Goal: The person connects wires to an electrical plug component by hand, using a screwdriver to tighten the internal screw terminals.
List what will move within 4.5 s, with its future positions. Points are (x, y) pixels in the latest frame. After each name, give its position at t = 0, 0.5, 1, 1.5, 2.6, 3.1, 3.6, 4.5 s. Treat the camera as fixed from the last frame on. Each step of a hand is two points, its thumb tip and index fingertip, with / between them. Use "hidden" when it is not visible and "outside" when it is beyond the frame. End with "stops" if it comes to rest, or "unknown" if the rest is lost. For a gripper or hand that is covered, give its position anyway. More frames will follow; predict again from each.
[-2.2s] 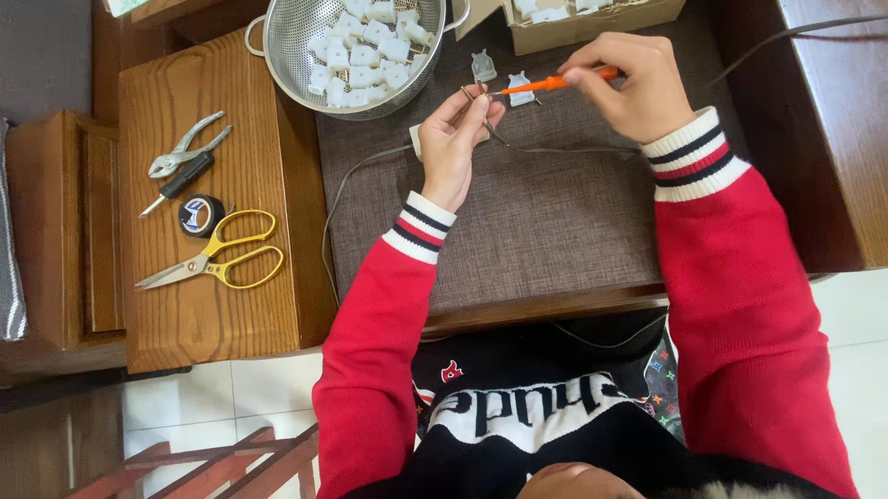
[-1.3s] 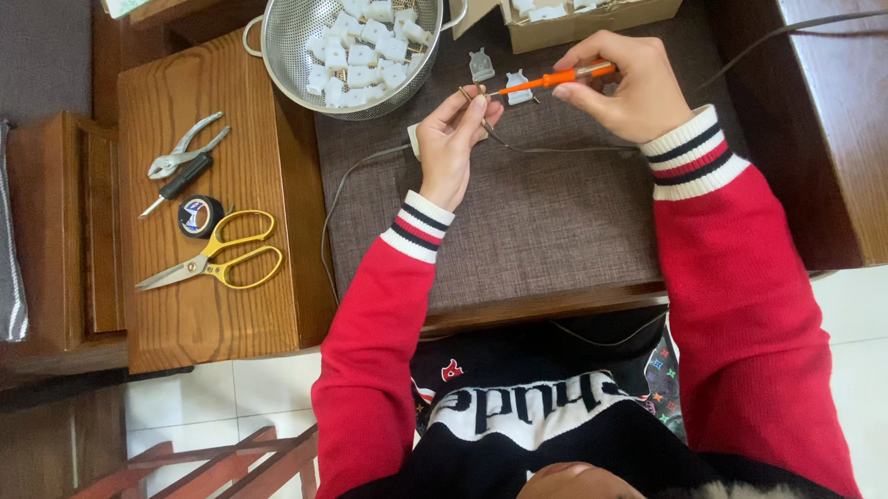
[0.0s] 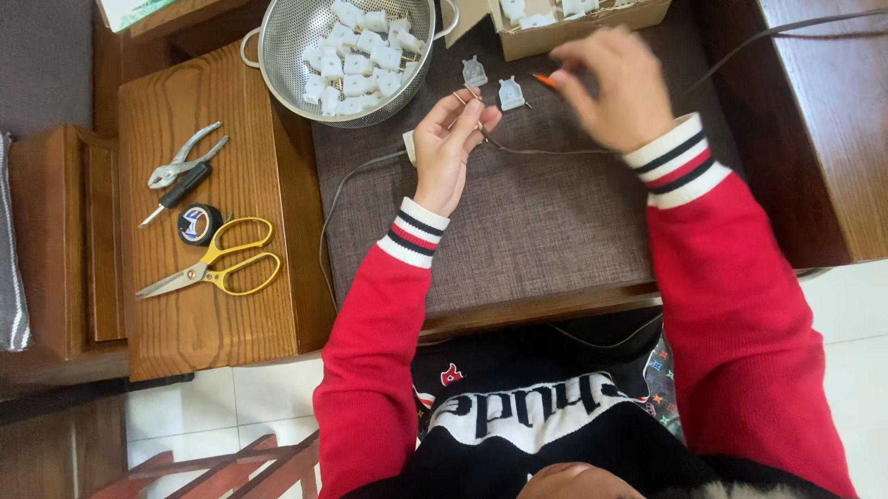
dark grey power cord: (616, 151) (658, 124) (660, 127) (670, 126) (658, 139) (650, 142) (657, 135) (648, 131)
brass plug pin: (466, 97) (496, 116) (501, 117) (503, 119) (492, 110) (498, 107) (507, 105) (484, 101)
left hand: (478, 108)/(479, 96) (510, 126)/(508, 109) (516, 131)/(513, 111) (517, 130)/(510, 105) (509, 113)/(507, 105) (508, 113)/(506, 103) (511, 107)/(507, 96) (504, 104)/(505, 86)
right hand: (554, 77)/(555, 57) (523, 105)/(518, 110) (511, 147)/(512, 143) (524, 103)/(521, 109) (512, 113)/(512, 110) (512, 111)/(510, 112) (525, 110)/(522, 108) (516, 114)/(516, 103)

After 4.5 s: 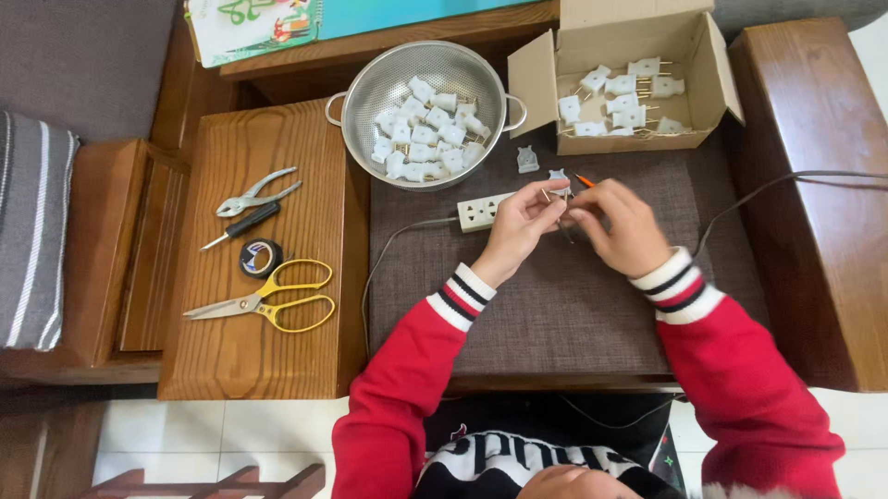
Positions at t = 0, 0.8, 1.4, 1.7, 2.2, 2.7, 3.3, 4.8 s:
orange screwdriver: (588, 183) (650, 158) (622, 144) (600, 156) (590, 169) (592, 168) (584, 177) (583, 175)
dark grey power cord: (698, 247) (690, 250) (720, 197) (706, 197) (693, 206) stops
brass plug pin: (549, 194) (539, 198) (485, 178) (508, 178) (520, 180) (522, 179) (518, 178) (506, 179)
left hand: (568, 201)/(569, 184) (557, 202)/(559, 189) (501, 174)/(503, 162) (510, 177)/(512, 166) (517, 182)/(519, 169) (519, 182)/(520, 169) (517, 181)/(515, 170) (515, 181)/(512, 166)
right hand: (576, 209)/(578, 201) (688, 164)/(692, 150) (620, 139)/(634, 138) (626, 146)/(640, 138) (607, 161)/(617, 155) (609, 160)/(618, 156) (602, 159)/(611, 155) (600, 167)/(605, 158)

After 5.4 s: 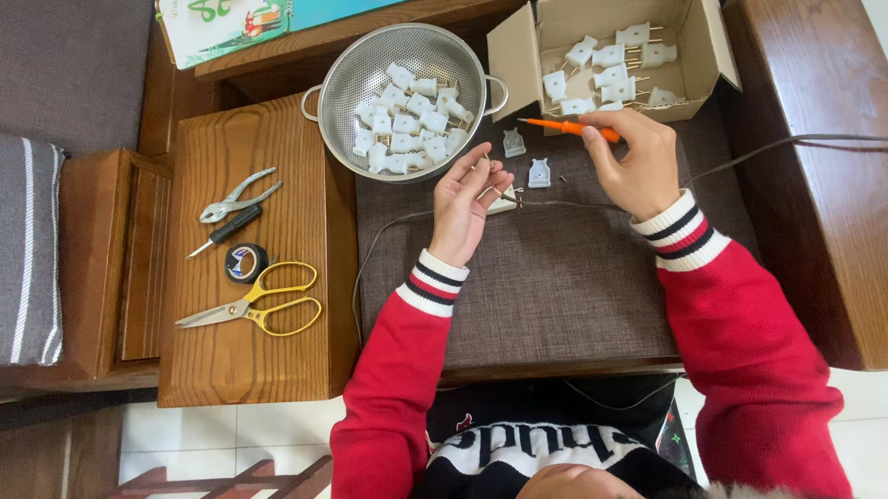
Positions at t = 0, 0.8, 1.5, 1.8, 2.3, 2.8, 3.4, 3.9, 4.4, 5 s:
orange screwdriver: (570, 128) (590, 154) stops
dark grey power cord: (690, 179) (660, 205) (663, 210) (676, 220) (679, 223) stops
brass plug pin: (480, 166) (488, 177) (486, 172) (495, 175) (503, 173) (505, 172) stops
left hand: (485, 164)/(487, 147) (480, 162)/(482, 150) (476, 159)/(472, 149) (488, 163)/(483, 150) (502, 167)/(497, 148) (505, 169)/(500, 150) (513, 173)/(508, 155) (513, 174)/(505, 150) (516, 175)/(507, 154) (514, 172)/(510, 159)
right hand: (587, 128)/(579, 119) (530, 182)/(527, 169) (502, 186)/(502, 179) (515, 182)/(516, 182) (521, 186)/(518, 185) (522, 184)/(519, 184) (523, 182)/(521, 182) (526, 183)/(525, 179) stops

